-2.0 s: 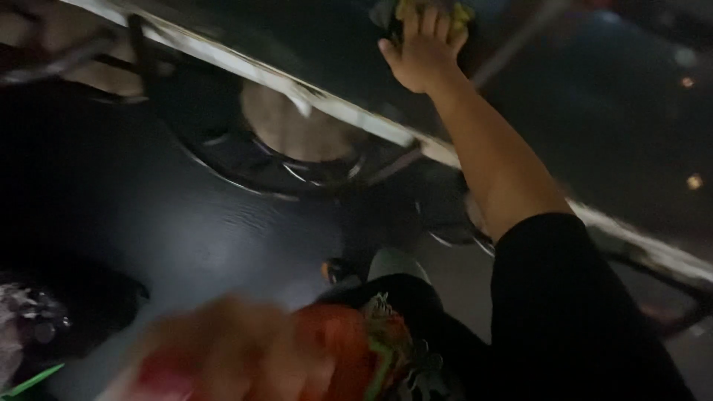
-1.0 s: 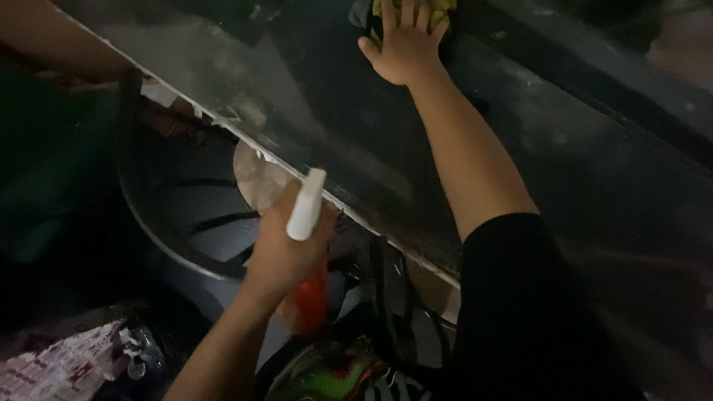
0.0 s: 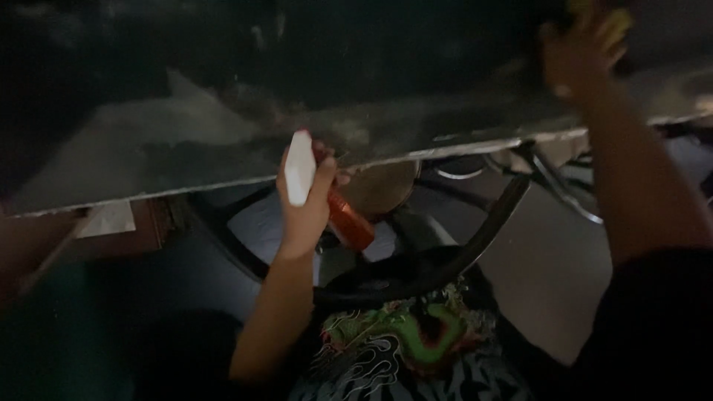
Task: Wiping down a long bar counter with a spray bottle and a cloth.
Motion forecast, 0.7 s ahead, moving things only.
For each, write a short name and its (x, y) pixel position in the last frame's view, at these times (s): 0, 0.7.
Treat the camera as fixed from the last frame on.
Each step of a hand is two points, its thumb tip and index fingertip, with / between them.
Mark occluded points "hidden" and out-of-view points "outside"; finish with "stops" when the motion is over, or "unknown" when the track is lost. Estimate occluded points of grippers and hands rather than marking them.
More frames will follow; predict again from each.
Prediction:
orange spray bottle with white trigger head: (323, 195) (339, 182)
yellow and grey cloth: (596, 25) outside
left hand: (329, 158)/(319, 138) (349, 149)/(329, 126)
right hand: (518, 50)/(547, 15) (658, 55)/(702, 31)

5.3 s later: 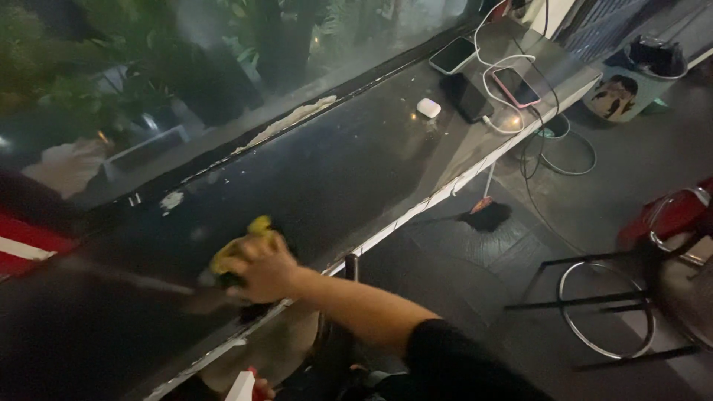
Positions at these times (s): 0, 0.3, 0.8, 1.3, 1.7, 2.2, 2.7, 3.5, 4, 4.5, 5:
orange spray bottle with white trigger head: hidden (208, 379) (243, 393) outside (255, 359) (229, 383) outside outside outside (271, 382) (293, 346)
yellow and grey cloth: (245, 254) (276, 181) (338, 199) (156, 265) (290, 161) (347, 163) (164, 247) (332, 197) (170, 270) (206, 198) (363, 163)
right hand: (233, 287)/(225, 256) (256, 211)/(263, 183) (310, 224)/(323, 191) (143, 304)/(139, 267) (276, 199)/(281, 166) (317, 186)/(335, 151) (149, 291)/(152, 248) (313, 233)/(320, 194) (153, 325)/(145, 283) (181, 232)/(205, 205) (328, 169)/(353, 150)

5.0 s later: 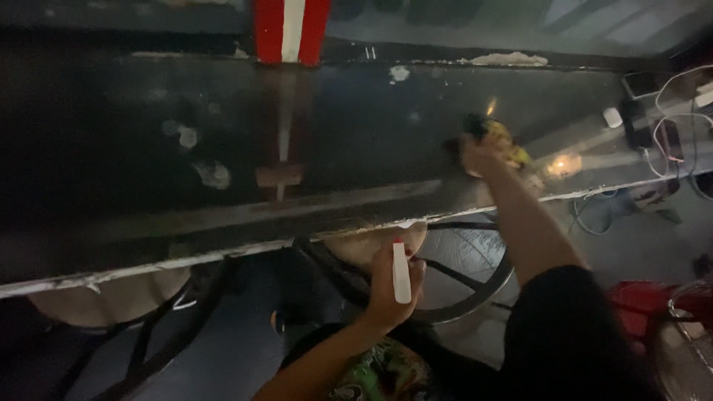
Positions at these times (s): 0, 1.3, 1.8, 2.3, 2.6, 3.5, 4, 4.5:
orange spray bottle with white trigger head: (401, 276) (241, 302) (234, 285) (227, 270) (290, 244) (334, 247) (270, 239) (255, 248)
yellow and grey cloth: (499, 145) (531, 133) (264, 136) (484, 114) (497, 109) (474, 134) (410, 139) (261, 107)
left hand: (422, 266)/(410, 242) (239, 290)/(219, 279) unknown
right hand: (465, 133)/(492, 128) (490, 129)/(515, 114) (246, 172)/(252, 132) (447, 112)/(470, 97) (465, 98)/(489, 85) (449, 151)/(465, 122) (377, 160)/(395, 130) (236, 136)/(247, 91)

